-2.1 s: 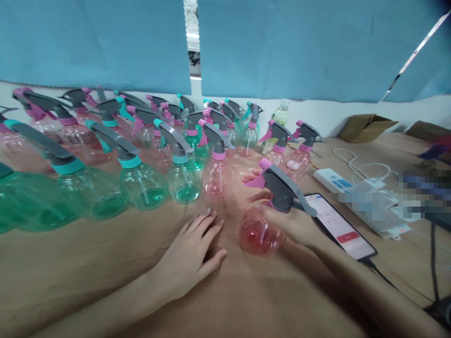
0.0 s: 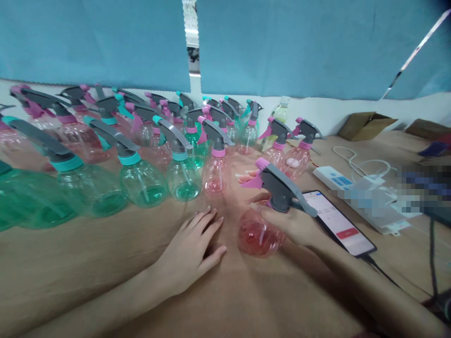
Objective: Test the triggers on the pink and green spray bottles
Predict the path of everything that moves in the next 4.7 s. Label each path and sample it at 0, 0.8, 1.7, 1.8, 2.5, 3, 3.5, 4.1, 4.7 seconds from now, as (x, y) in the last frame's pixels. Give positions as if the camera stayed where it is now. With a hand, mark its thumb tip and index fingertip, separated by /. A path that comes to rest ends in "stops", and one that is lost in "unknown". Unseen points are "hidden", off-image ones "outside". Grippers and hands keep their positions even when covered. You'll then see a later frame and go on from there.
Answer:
pink spray bottle: (265, 222) (264, 222) (264, 221) (264, 221) (265, 221) (263, 221) (259, 224) (258, 227) (260, 192)
right hand: (254, 204)/(249, 198) (246, 206)/(248, 203) (248, 203)/(252, 202) (251, 202)/(253, 202) (261, 208)/(247, 190) (257, 206)/(243, 184) (243, 207)/(244, 197) (244, 221)/(247, 207) (253, 204)/(270, 176)

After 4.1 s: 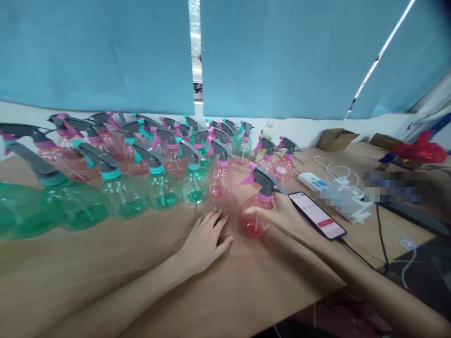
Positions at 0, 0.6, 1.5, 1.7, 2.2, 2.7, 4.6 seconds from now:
pink spray bottle: (258, 210) (257, 190) (247, 171) stops
pink spray bottle: (266, 161) (266, 161) (266, 161) (266, 161) (270, 161) (280, 167) (259, 210)
left hand: (231, 238)/(228, 218) (231, 238)/(228, 219) (230, 238)/(228, 218) (230, 238)/(228, 218) (235, 233)/(234, 216) (239, 234)/(240, 219) (253, 235)/(239, 199)
right hand: (248, 209)/(249, 201) (252, 202)/(264, 179) (242, 181)/(253, 161) (258, 174)/(264, 165) (259, 165)/(266, 158) (269, 171)/(276, 165) (291, 180)/(303, 166)

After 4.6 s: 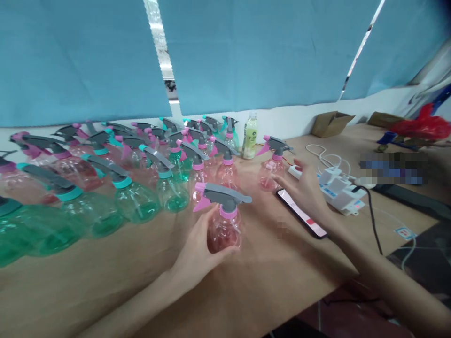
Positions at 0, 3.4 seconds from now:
pink spray bottle: (225, 225) (183, 222)
left hand: (233, 245)/(218, 206) (203, 250)/(205, 233)
right hand: (272, 180)/(287, 162) (201, 212)/(198, 211)

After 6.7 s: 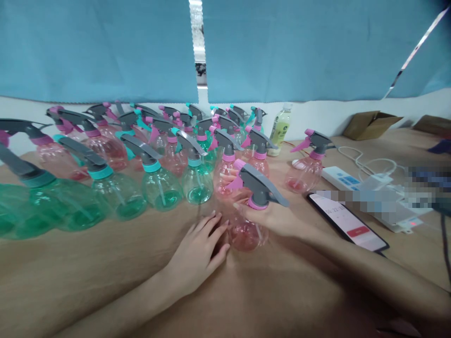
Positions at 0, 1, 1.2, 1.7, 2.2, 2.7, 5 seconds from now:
pink spray bottle: (251, 219) (251, 218) (251, 218) (251, 215) (250, 216) (251, 215) (253, 208)
right hand: (237, 206)/(232, 199) (245, 207)/(233, 199) (245, 208)/(244, 211) (238, 202)/(231, 192) (237, 202)/(231, 178) (239, 201)/(234, 196) (247, 197)/(245, 199)

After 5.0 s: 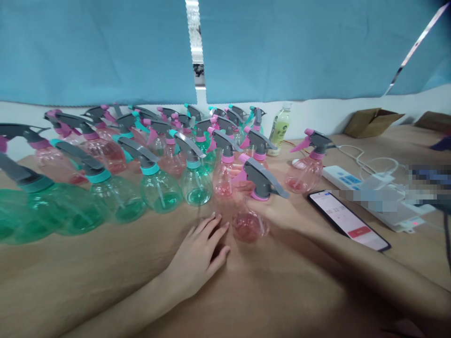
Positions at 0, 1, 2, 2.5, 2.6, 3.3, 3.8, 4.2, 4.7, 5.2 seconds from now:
pink spray bottle: (252, 210) (252, 211) hidden hidden (254, 211) (259, 215) (284, 200) (287, 172) (285, 165) (283, 163)
left hand: (227, 248)/(228, 227) (227, 248)/(227, 226) (227, 247)/(228, 227) (228, 247)/(229, 226) (228, 247)/(228, 226) (228, 245)/(229, 224) (227, 244)/(228, 225) (229, 239)/(229, 223) stops
right hand: (246, 199)/(244, 201) (242, 195)/(238, 192) unknown

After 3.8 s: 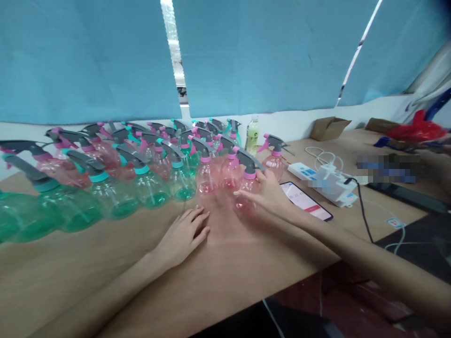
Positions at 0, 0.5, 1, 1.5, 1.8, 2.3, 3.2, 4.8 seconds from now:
pink spray bottle: (247, 188) (254, 169) (254, 164) stops
pink spray bottle: (273, 163) (273, 163) (273, 163) (273, 163) (273, 163) (276, 160) (255, 194) hidden
left hand: (208, 228)/(209, 215) (209, 224)/(210, 214) (209, 225)/(210, 214) (209, 223)/(210, 212) (210, 223)/(210, 212) (210, 221)/(210, 210) (255, 213)/(249, 179) (198, 243)/(199, 219)
right hand: (238, 193)/(248, 178) (249, 170)/(259, 158) (247, 166)/(260, 154) (247, 164)/(258, 155) (268, 159)/(272, 159) (267, 165)/(273, 153) (250, 207)/(256, 185) unknown

